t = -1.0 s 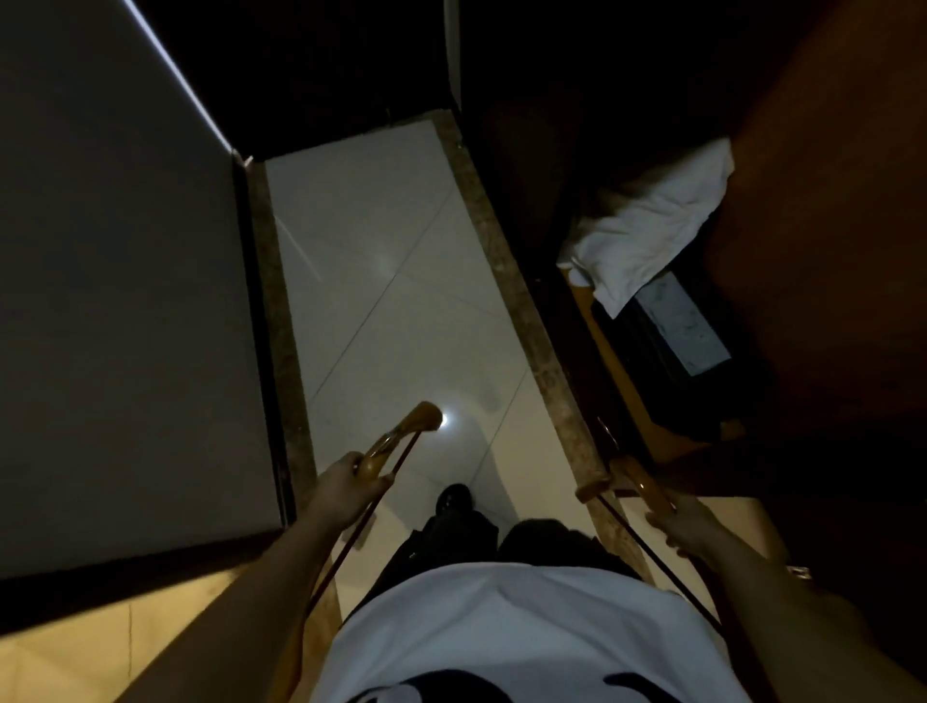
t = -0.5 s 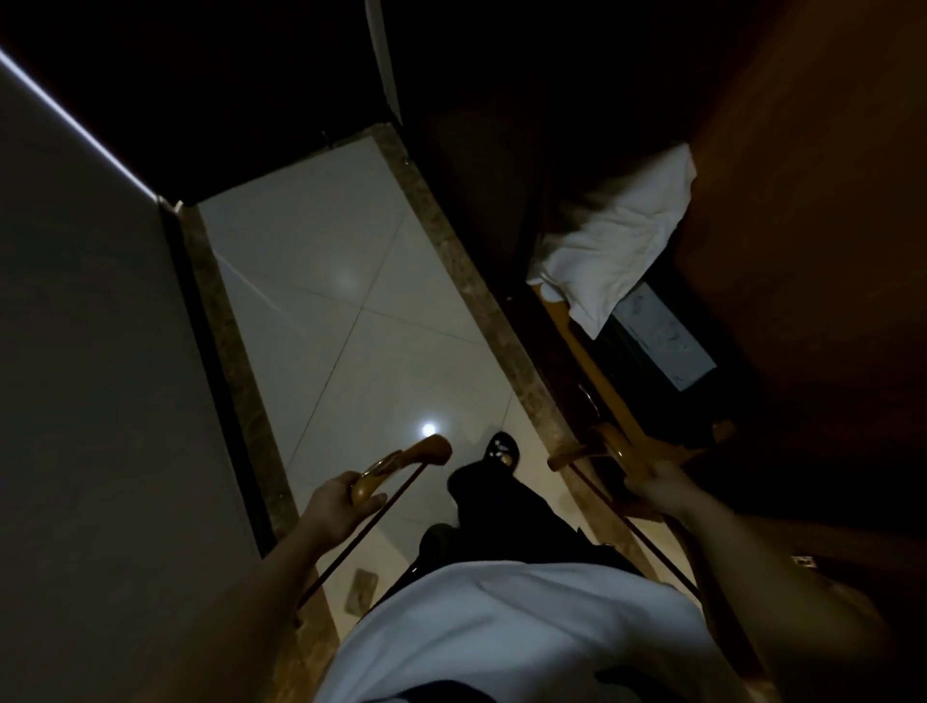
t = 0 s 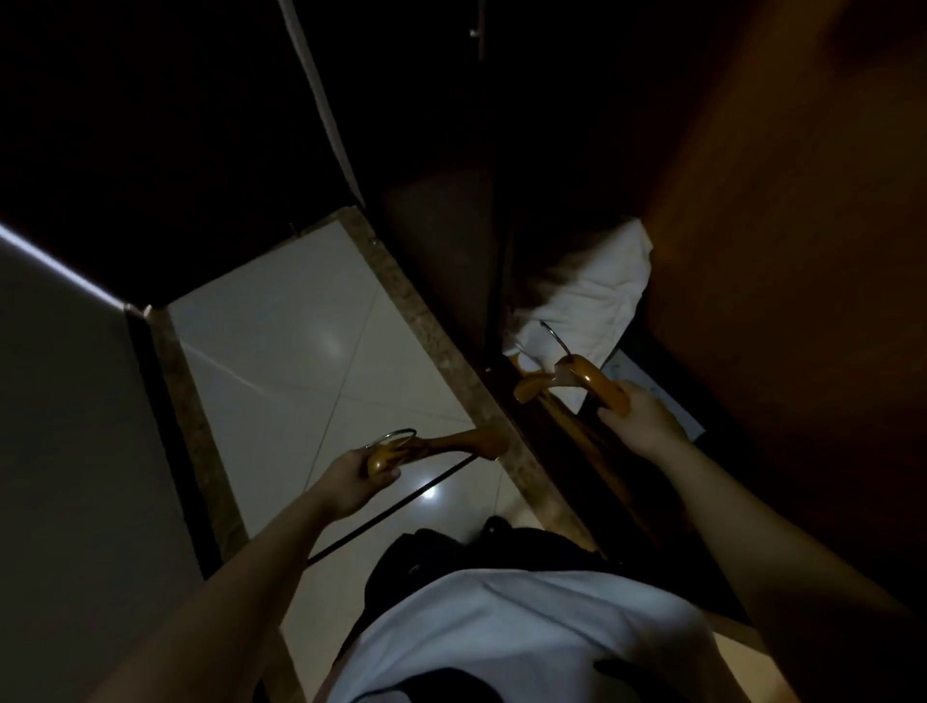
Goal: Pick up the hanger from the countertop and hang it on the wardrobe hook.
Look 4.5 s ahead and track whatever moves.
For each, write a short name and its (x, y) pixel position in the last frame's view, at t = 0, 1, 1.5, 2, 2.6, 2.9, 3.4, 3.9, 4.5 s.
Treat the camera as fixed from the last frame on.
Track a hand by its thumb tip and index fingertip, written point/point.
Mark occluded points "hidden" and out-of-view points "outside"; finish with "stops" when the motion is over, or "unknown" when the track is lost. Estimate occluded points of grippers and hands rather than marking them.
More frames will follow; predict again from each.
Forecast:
wooden hanger with metal hook: (388, 464) (631, 82) outside hidden hidden hidden hidden hidden hidden
wooden hanger with metal hook: (584, 380) (853, 128) hidden hidden hidden hidden hidden hidden hidden
left hand: (398, 471)/(396, 463) (652, 53)/(637, 81) outside unknown
right hand: (595, 405)/(598, 400) (855, 145)/outside unknown

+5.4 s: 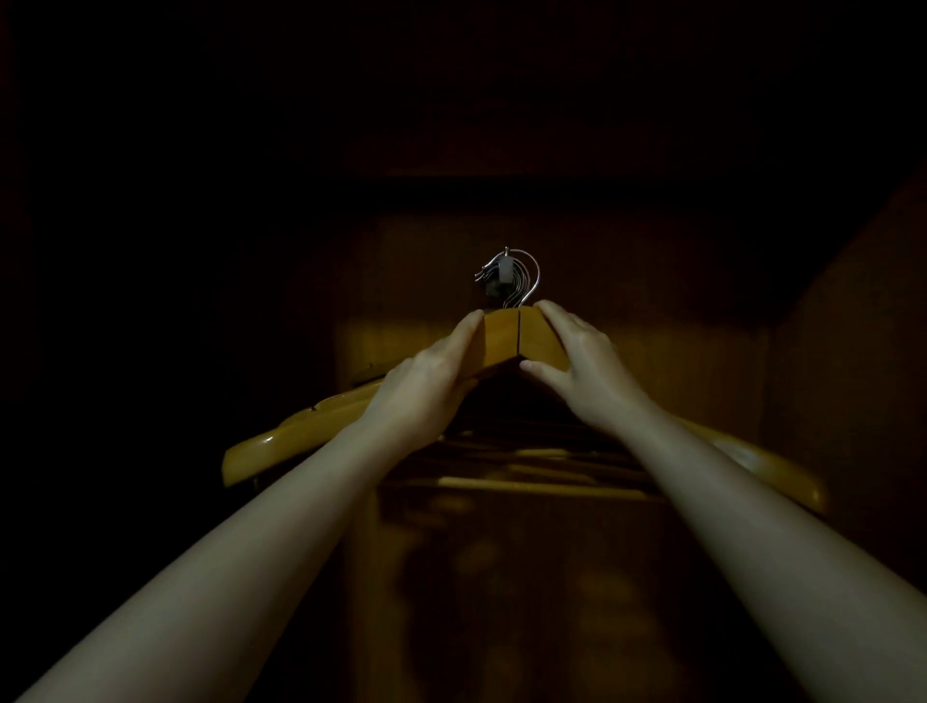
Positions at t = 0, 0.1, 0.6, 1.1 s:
left hand: (472, 375)/(481, 298) (469, 381)/(476, 304) (467, 400)/(465, 330) (473, 406)/(458, 336)
right hand: (520, 359)/(533, 295) (516, 364)/(527, 300) (521, 372)/(539, 299) (534, 425)/(548, 355)

